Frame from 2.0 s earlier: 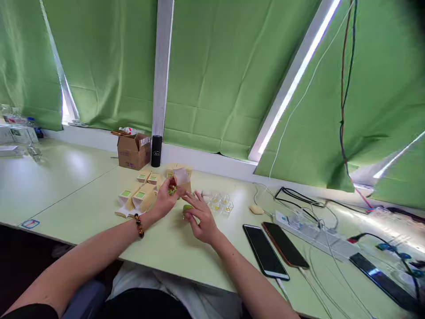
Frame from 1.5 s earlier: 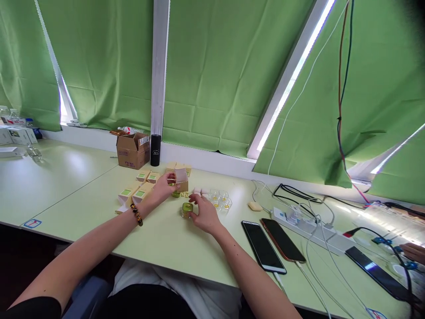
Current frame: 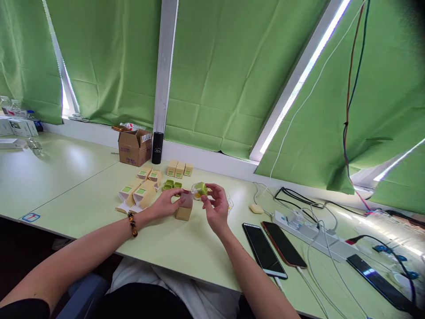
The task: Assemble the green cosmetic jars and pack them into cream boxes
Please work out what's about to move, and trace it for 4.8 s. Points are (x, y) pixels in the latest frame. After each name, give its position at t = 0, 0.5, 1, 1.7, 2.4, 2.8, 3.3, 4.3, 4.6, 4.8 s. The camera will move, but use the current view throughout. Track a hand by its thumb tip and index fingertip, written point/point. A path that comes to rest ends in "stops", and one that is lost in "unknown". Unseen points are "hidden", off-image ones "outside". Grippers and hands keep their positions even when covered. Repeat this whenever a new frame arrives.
clear jar with green lid: (199, 190) (195, 194) (190, 201) (185, 207) (185, 208) (185, 209) hidden hidden hidden hidden
left hand: (186, 198)/(189, 193) (184, 199)/(189, 192) (183, 201)/(189, 189) (183, 201)/(190, 189) (183, 199)/(189, 189) (180, 199)/(184, 193) (185, 202)/(184, 193) (181, 203)/(184, 201) (180, 203)/(184, 201) (181, 207)/(183, 207)
right hand: (203, 194)/(208, 186) (197, 199)/(200, 190) (192, 207)/(191, 199) (189, 204)/(187, 205) (197, 197)/(195, 197) (195, 202)/(198, 194) (191, 203)/(195, 195) (194, 207)/(191, 204) (192, 206)/(192, 206) (192, 208)/(191, 208)

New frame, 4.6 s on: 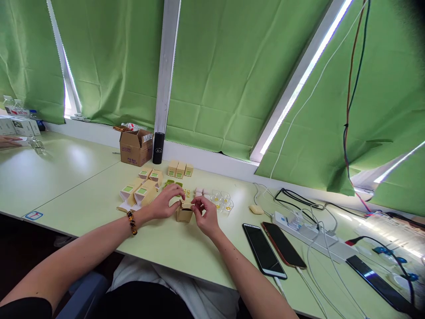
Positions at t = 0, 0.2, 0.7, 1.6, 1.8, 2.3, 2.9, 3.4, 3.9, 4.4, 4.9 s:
cream cardboard box: (185, 213) (184, 213) (184, 214) (184, 214) (186, 210) (187, 209) (188, 209) (188, 209) (188, 212) (194, 174) (192, 173)
left hand: (180, 203)/(184, 201) (181, 207)/(183, 207) (180, 208)/(183, 209) (178, 207)/(181, 209) (175, 199)/(180, 198) (175, 204)/(178, 208) (177, 206)/(177, 210) (179, 200)/(182, 197) (186, 213)/(195, 204) (189, 174)/(198, 167) (190, 179)/(195, 173)
right hand: (192, 206)/(192, 206) (192, 207)/(192, 207) (192, 210)/(190, 210) (193, 216)/(191, 213) (195, 214)/(193, 207) (199, 206)/(198, 199) (198, 207)/(196, 199) (199, 211)/(194, 207) (198, 211)/(193, 208) (196, 212)/(191, 206) (195, 212)/(190, 205)

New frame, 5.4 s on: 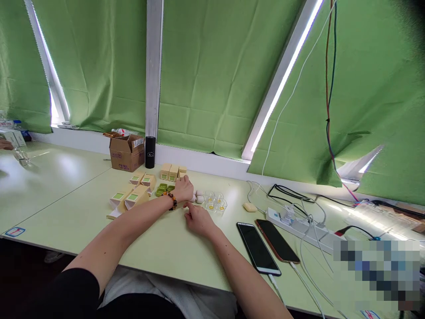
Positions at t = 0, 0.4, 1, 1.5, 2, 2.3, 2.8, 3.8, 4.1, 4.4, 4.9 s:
green jar lid: (170, 196) (170, 196) (170, 196) (170, 196) (170, 196) (170, 196) (173, 199) (188, 196) (184, 199) (182, 197) (186, 197)
left hand: (189, 193)/(188, 185) (188, 189)/(188, 182) (188, 187)/(187, 182) (189, 184)/(188, 182) (168, 179)/(169, 180) (166, 197)/(165, 199) (164, 202)/(168, 205) (177, 201)/(182, 197) (180, 203)/(186, 191) (181, 201)/(181, 196) (185, 196)/(185, 212)
right hand: (189, 216)/(184, 208) (188, 216)/(184, 208) (188, 216)/(184, 208) (188, 216)/(184, 208) (188, 215)/(184, 211) (189, 216)/(184, 212) (188, 216)/(183, 212) (190, 203)/(193, 192) (188, 206)/(190, 194) stops

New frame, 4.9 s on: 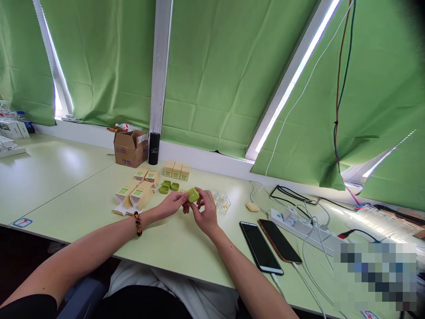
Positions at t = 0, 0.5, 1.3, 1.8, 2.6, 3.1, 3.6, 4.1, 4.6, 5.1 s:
green jar lid: (193, 195) (191, 199) (175, 180) (176, 180) (184, 191) (187, 194) (187, 197) stops
left hand: (190, 193)/(189, 209) (191, 200)/(193, 198) (173, 180)/(175, 178) (173, 180)/(176, 179) (182, 191)/(188, 186) (185, 195)/(192, 189) (185, 197)/(192, 190) (187, 198)/(194, 191) (187, 200)/(194, 193) (189, 201)/(194, 195)
right hand: (192, 202)/(194, 189) (187, 203)/(191, 191) (191, 206)/(185, 204) (192, 199)/(186, 198) (198, 197)/(194, 195) (195, 199)/(191, 196) (195, 200)/(189, 197) (194, 198)/(190, 196) (192, 199)/(189, 200) (193, 200)/(190, 202)

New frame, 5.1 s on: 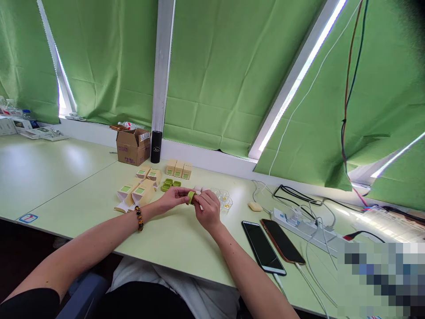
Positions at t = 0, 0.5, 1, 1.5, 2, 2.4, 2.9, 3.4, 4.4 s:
left hand: (191, 199)/(196, 193) (191, 195)/(192, 185) (189, 191)/(190, 186) (190, 193)/(188, 195) (189, 192)/(187, 195) (188, 191)/(187, 194) (188, 191)/(186, 194) (187, 190)/(186, 193) (184, 188)/(185, 182)
right hand: (195, 198)/(192, 200) (199, 199)/(196, 192) (194, 198)/(195, 189) (195, 199)/(194, 189) (194, 198)/(194, 189) (194, 198)/(193, 189) (194, 198)/(194, 188) (194, 198)/(194, 188) (197, 197)/(197, 186)

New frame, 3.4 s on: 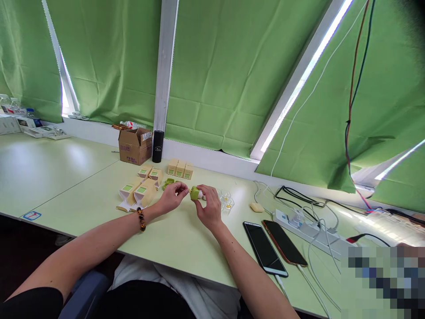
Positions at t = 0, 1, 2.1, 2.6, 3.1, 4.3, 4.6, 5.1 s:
left hand: (189, 190)/(187, 193) (185, 188)/(186, 182) (189, 196)/(194, 186) (190, 196)/(194, 186) (189, 196)/(194, 185) (188, 184)/(187, 196) (186, 183)/(187, 197) (191, 193)/(191, 184)

